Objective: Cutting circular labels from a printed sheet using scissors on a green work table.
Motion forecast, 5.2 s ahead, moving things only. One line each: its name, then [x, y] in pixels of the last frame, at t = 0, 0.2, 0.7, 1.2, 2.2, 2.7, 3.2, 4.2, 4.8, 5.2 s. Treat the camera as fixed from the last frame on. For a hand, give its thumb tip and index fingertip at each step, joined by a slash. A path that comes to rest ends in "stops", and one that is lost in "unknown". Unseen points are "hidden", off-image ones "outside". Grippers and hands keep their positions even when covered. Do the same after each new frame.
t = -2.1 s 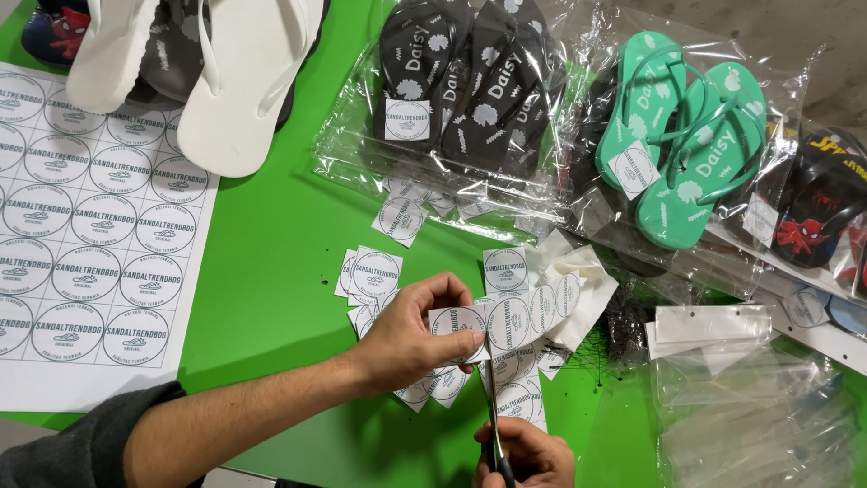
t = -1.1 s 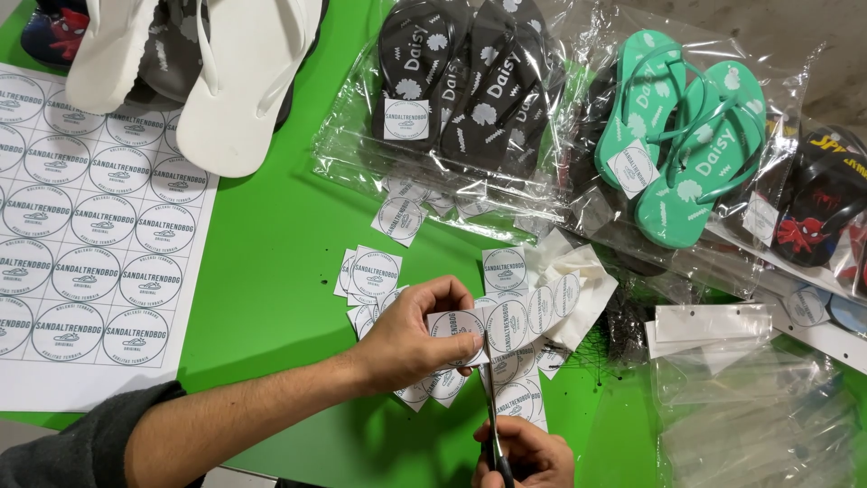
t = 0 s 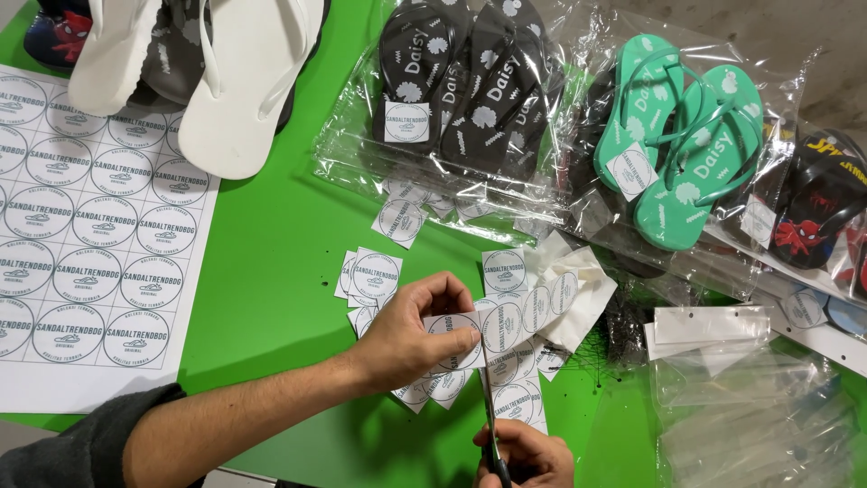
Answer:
paper strip of round labels: [504, 324] [505, 327] [504, 326] [505, 329] [503, 330] [503, 332] [504, 338] [540, 347] stops
left hand: [477, 336]/[466, 317] [479, 341]/[470, 322] [478, 343]/[470, 322] [475, 328]/[460, 336] [476, 331]/[461, 338] [470, 334]/[458, 339] [470, 339]/[458, 342] stops

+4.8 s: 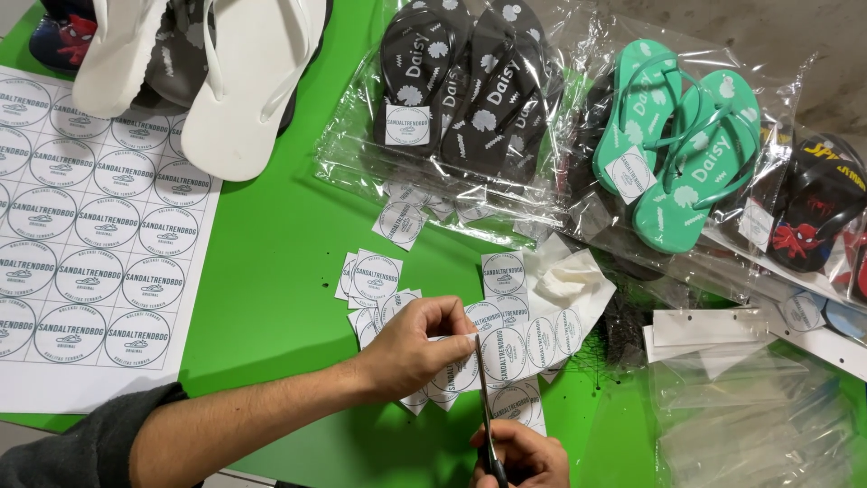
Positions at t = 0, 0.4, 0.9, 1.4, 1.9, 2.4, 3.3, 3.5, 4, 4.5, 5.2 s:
paper strip of round labels: [534, 346] [535, 346] [534, 341] [533, 345] [519, 295] [521, 318] [504, 304] [508, 313] [509, 323] [506, 319] [496, 317]
left hand: [474, 343]/[460, 348] [471, 349]/[458, 350] [482, 348]/[466, 329] [482, 354]/[472, 327] [472, 327]/[470, 300] [453, 293]/[449, 302] [470, 325]/[455, 305] [472, 334]/[460, 309] [478, 345]/[458, 318] [478, 344]/[459, 315] [475, 334]/[457, 315]
right hand: [475, 473]/[474, 442] [475, 471]/[473, 440] [468, 477]/[469, 441] [466, 478]/[470, 443] [454, 487]/[462, 448] [472, 482]/[475, 442] [468, 481]/[470, 442] [471, 479]/[473, 441] stops

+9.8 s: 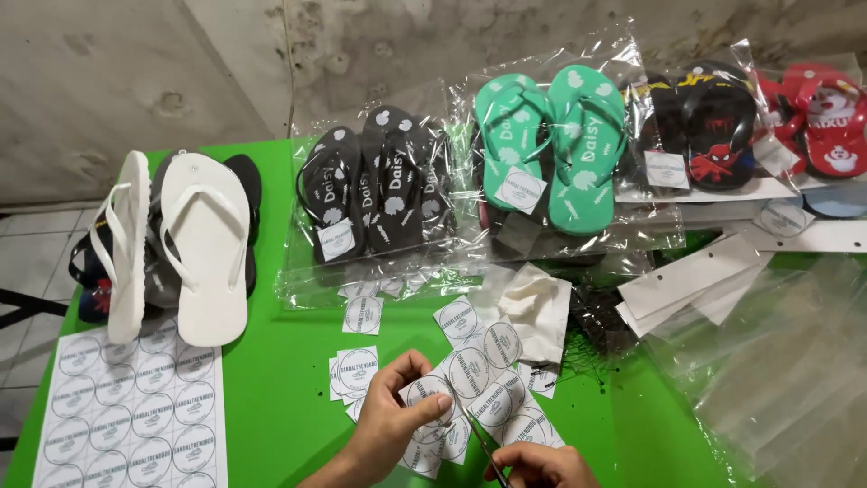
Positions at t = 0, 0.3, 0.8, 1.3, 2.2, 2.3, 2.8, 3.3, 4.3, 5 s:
paper strip of round labels: [466, 374] [467, 371] [476, 363] [494, 364] [497, 375] [497, 375] [524, 376] [527, 377] [517, 376] [512, 367]
left hand: [451, 397]/[428, 389] [447, 398]/[435, 391] [449, 377]/[438, 381] [461, 375]/[447, 382] [458, 378]/[439, 382] [457, 378]/[438, 382] [459, 384]/[443, 385] [461, 382]/[446, 380] [458, 397]/[501, 362] [458, 403]/[499, 354]
right hand: outside/[487, 477] outside/[488, 468] [500, 479]/[480, 467] [496, 485]/[479, 470] outside/[470, 472] outside/[471, 471] outside/[470, 470] outside/[469, 469] stops

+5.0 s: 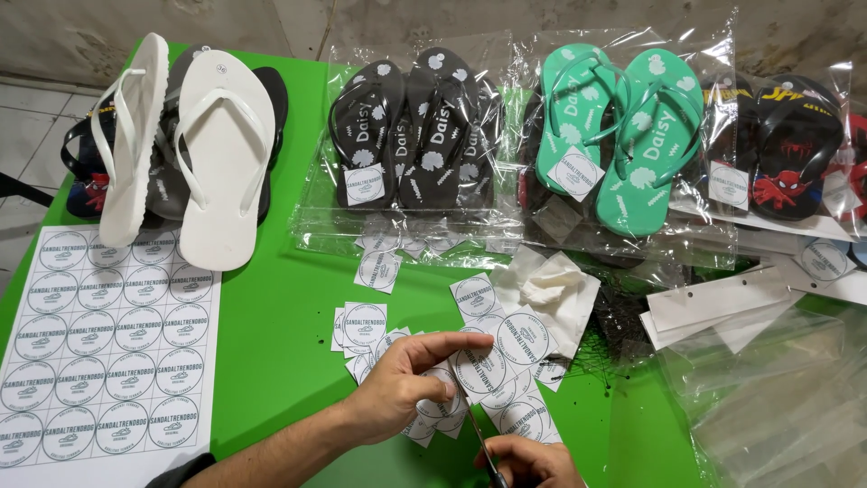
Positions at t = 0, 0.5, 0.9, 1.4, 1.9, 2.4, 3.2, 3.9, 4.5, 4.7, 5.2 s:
paper strip of round labels: [501, 354] [492, 347] [471, 319] [472, 321] [452, 323] [455, 339] stops
left hand: [451, 395]/[488, 342] [437, 391]/[480, 334] [432, 353]/[462, 311] [433, 359]/[466, 312] [443, 342]/[445, 316] [455, 360]/[433, 306] [456, 365]/[433, 312] [454, 362]/[434, 312] [453, 356]/[441, 317] stops
right hand: [496, 480]/[477, 460] outside/[479, 455] [491, 485]/[483, 449] outside/[481, 450] outside/[485, 450] [485, 487]/[484, 459] [485, 487]/[484, 456] [483, 486]/[484, 458] [483, 485]/[484, 456] [486, 484]/[484, 458] [489, 480]/[483, 458]

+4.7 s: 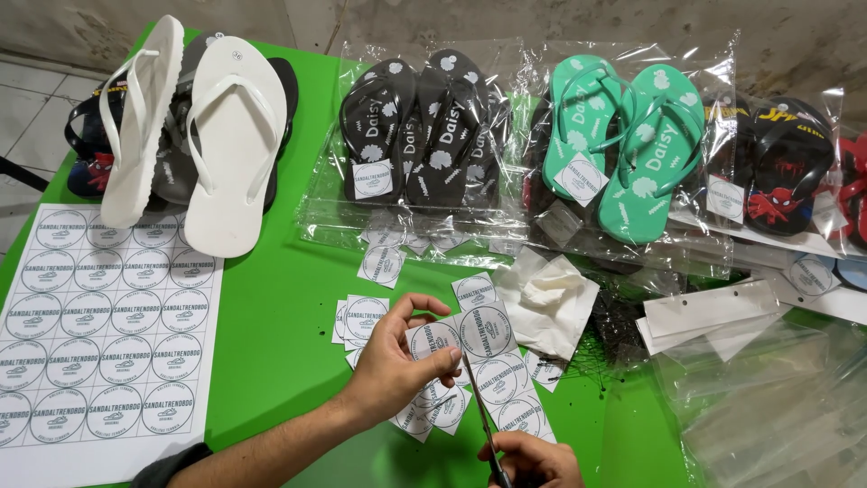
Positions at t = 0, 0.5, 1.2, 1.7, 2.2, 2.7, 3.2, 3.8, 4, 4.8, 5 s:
paper strip of round labels: [459, 339] [460, 339] [462, 343] [461, 342] [464, 348] [463, 347] [464, 350] stops

